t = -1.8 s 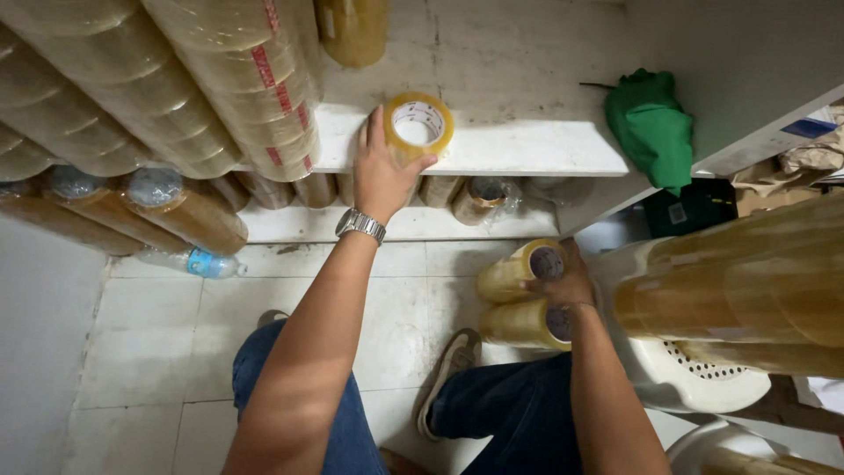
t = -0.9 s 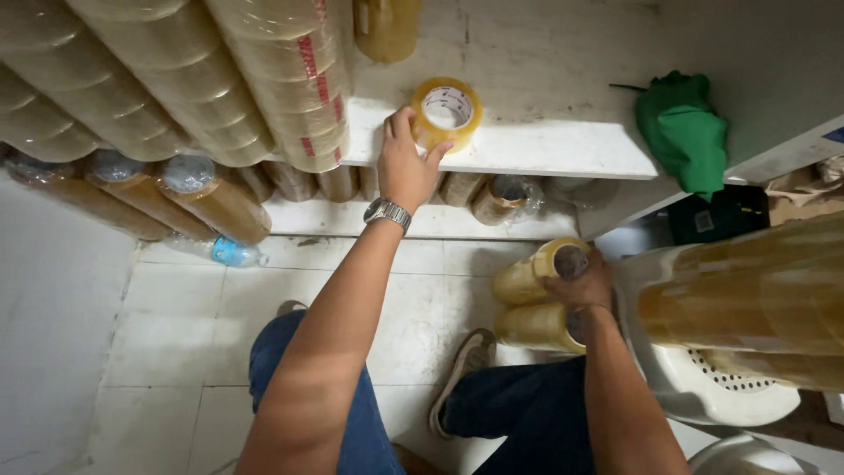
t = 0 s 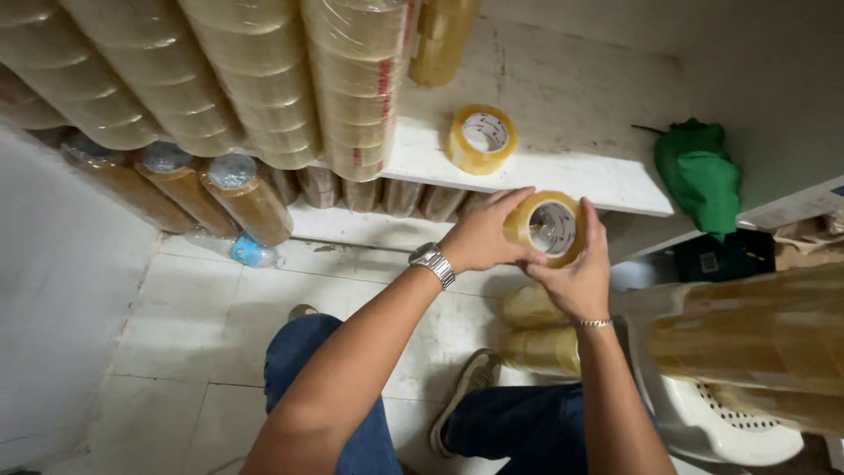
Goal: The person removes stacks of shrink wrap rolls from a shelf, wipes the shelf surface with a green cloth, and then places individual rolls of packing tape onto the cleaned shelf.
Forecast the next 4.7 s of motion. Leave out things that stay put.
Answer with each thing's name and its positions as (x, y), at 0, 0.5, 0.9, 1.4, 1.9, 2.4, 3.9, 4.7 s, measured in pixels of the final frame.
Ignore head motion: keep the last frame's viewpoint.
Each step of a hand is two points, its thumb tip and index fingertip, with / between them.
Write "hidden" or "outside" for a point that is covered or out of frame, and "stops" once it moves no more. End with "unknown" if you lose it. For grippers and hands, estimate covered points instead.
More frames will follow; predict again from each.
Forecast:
yellowish packing tape roll: (546, 227) (525, 134) (490, 109) (487, 110) (486, 112) (488, 122) stops
yellowish packing tape roll: (541, 305) (541, 305) (541, 305) (541, 305) (541, 305) (541, 305) (554, 296) (614, 220)
left hand: (545, 259)/(534, 186) (495, 160)/(477, 129) (451, 122)/(452, 128) (453, 128)/(455, 133) (454, 129)/(456, 128) (455, 125)/(457, 126) (464, 134)/(460, 129) (459, 132)/(460, 129)
right hand: (526, 261)/(590, 197) (498, 176)/(568, 115) (474, 143)/(531, 88) (470, 143)/(526, 92) (467, 145)/(525, 94) (489, 155)/(544, 99) (546, 313)/(576, 275) (595, 246)/(647, 192)

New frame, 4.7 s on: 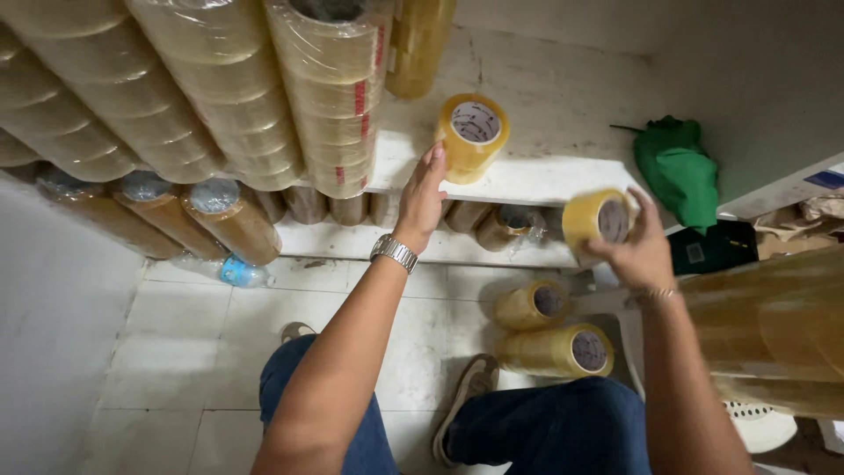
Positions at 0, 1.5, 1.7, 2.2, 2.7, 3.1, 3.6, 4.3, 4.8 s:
yellowish packing tape roll: (597, 222) (476, 98) (474, 100) (476, 103) (477, 105) stops
right hand: (581, 249)/(628, 192) (462, 134)/(500, 62) (461, 135)/(500, 64) (460, 136)/(500, 66) (454, 141)/(502, 72) (453, 139)/(500, 72) (540, 178)/(553, 169) (552, 383)/(582, 334) (556, 363)/(580, 313)

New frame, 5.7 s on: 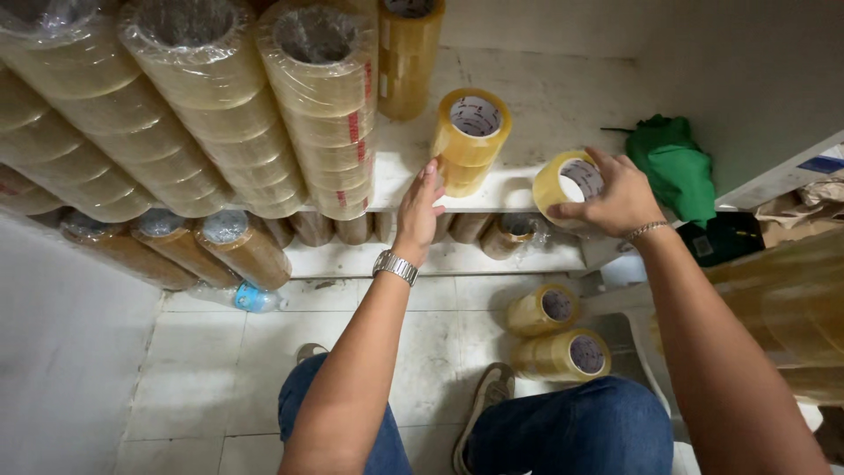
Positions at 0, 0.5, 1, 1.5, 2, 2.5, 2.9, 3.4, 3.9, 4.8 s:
yellowish packing tape roll: (460, 181) (460, 181) (460, 181) (460, 181) (465, 180) (453, 165) (415, 152) (408, 144) (417, 145) (417, 145)
yellowish packing tape roll: (466, 157) (466, 157) (466, 157) (466, 157) (470, 159) (456, 148) (419, 133) (412, 124) (423, 122) (423, 122)
yellowish packing tape roll: (472, 123) (472, 123) (472, 123) (472, 123) (474, 135) (458, 124) (420, 106) (414, 98) (429, 96) (429, 96)
yellowish packing tape roll: (570, 186) (534, 105) (476, 91) (474, 92) (479, 97) (461, 89) (423, 65) (417, 59) (435, 60) (435, 60)
left hand: (428, 165)/(433, 159) (429, 166)/(437, 158) (428, 165)/(435, 160) (427, 165)/(436, 160) (446, 158)/(437, 142) (441, 164)/(423, 137) (423, 157)/(409, 140) (412, 149)/(406, 137) (429, 153)/(408, 141) (562, 239)/(546, 210)
right hand: (551, 214)/(590, 149) (518, 136)/(562, 53) (464, 122)/(503, 34) (453, 126)/(509, 38) (471, 177)/(519, 131) (454, 172)/(488, 134) (422, 150)/(456, 114) (415, 148)/(447, 117) (472, 184)/(482, 151) (553, 356)/(598, 332)

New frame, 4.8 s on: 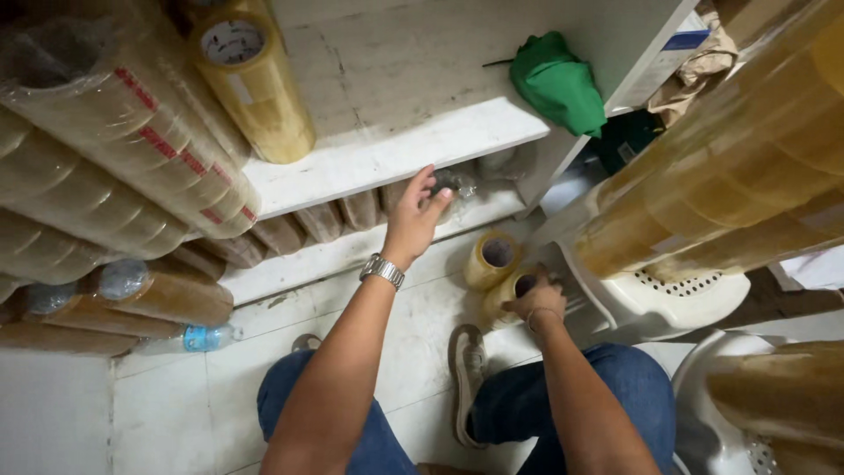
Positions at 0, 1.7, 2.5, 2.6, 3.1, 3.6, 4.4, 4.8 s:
yellowish packing tape roll: (520, 290) outside outside hidden hidden hidden hidden hidden
left hand: (449, 191)/(432, 167) (286, 95)/(240, 55) outside outside outside (220, 11)/(219, 13) (376, 147)/(347, 113) (383, 169)/(362, 138)
right hand: (500, 304)/(539, 267) (292, 98)/(334, 8) outside outside outside (329, 25)/outside (486, 278)/(514, 244) (469, 282)/(511, 252)

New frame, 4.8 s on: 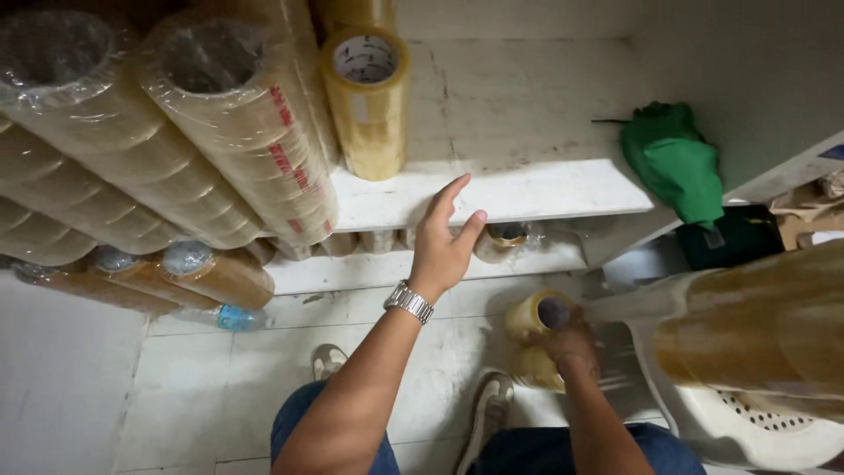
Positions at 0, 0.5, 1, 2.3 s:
yellowish packing tape roll: (549, 313) (548, 313) (560, 298) (393, 22)
left hand: (484, 215)/(468, 177) (482, 214)/(466, 175) (482, 214)/(466, 174) (369, 88)/(334, 47)
right hand: (524, 337)/(574, 316) (525, 325)/(573, 312) (533, 309)/(579, 294) (375, 75)/outside

